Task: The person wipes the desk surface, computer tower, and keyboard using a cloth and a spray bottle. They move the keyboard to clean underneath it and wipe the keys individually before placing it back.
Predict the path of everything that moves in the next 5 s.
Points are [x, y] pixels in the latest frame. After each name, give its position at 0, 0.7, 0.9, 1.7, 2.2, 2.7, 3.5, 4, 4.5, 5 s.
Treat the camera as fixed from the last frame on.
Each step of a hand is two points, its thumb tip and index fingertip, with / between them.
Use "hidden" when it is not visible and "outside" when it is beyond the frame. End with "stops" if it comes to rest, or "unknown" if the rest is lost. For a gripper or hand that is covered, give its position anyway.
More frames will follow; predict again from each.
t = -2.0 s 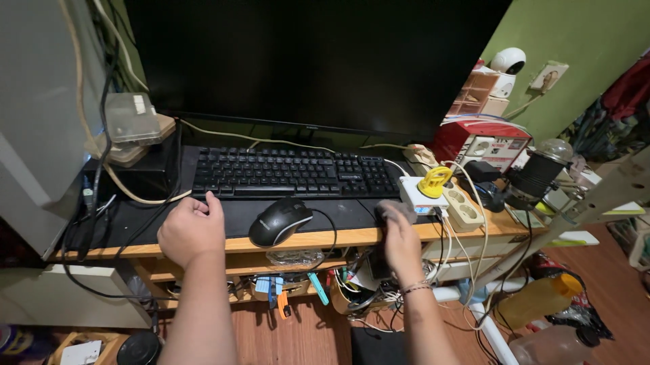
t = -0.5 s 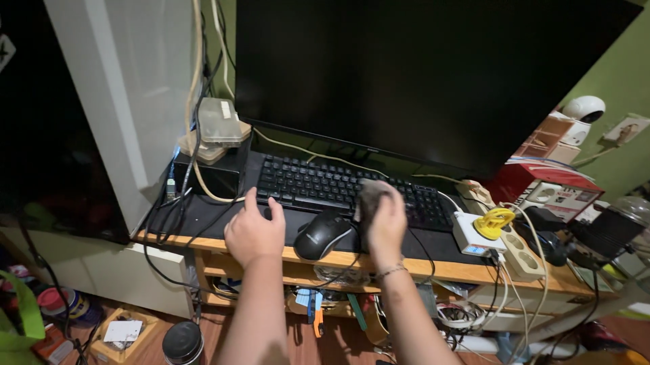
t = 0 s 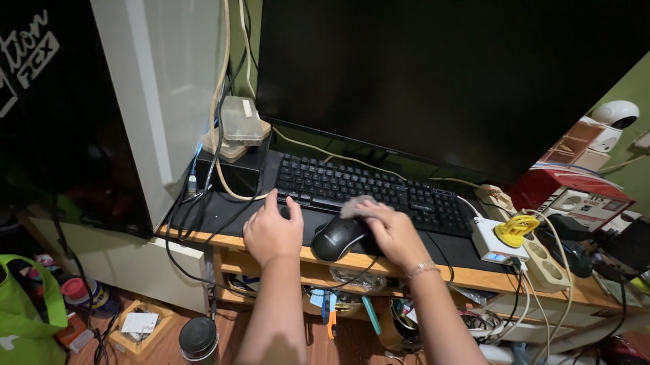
gray cleaning cloth: [357, 208] [387, 244] [386, 244] [383, 244] [381, 242] [376, 241] [377, 244] [395, 260] [384, 314] [382, 325]
black wired mouse: [338, 238] [338, 238] [338, 234] [242, 222] [231, 227] stops
black keyboard: [371, 198] [371, 198] [371, 198] [371, 198] [371, 198] [370, 195] [374, 199] [376, 227] [388, 255] [388, 256]
left hand: [288, 202]/[276, 193] [298, 206]/[287, 212] [346, 236]/[322, 227] [248, 245]/[222, 217] [307, 192]/[273, 176] [288, 164]/[282, 179] [283, 165]/[270, 184] [278, 250]/[275, 240] [305, 301]/[299, 283] [312, 316]/[291, 292]
right hand: [371, 219]/[355, 212] [392, 253]/[396, 248] [394, 254]/[397, 247] [392, 254]/[395, 245] [390, 253]/[393, 243] [383, 252]/[388, 244] [385, 253]/[389, 245] [396, 261]/[395, 259] [389, 305]/[381, 296] [367, 320]/[367, 316]

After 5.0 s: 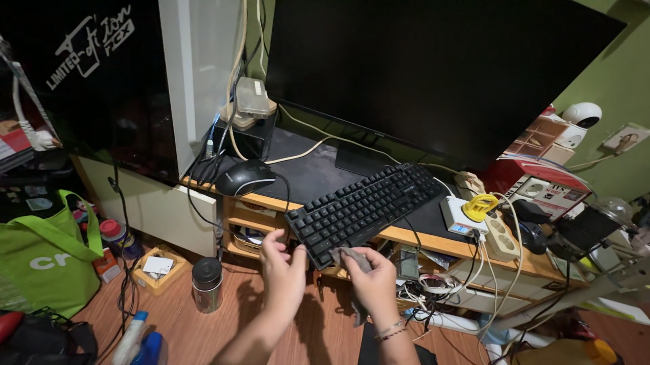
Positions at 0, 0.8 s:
left hand: [303, 249]/[288, 233] [321, 254]/[329, 250]

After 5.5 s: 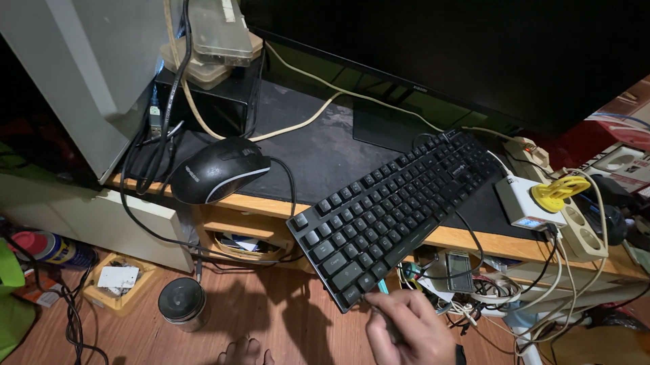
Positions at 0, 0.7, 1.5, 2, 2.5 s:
gray cleaning cloth: [390, 322] [400, 306] [388, 294] [370, 303] [368, 301]
right hand: [379, 307]/[366, 297] [382, 287]/[368, 275] [386, 296]/[361, 273] [366, 308]/[345, 294] [365, 303]/[343, 290]

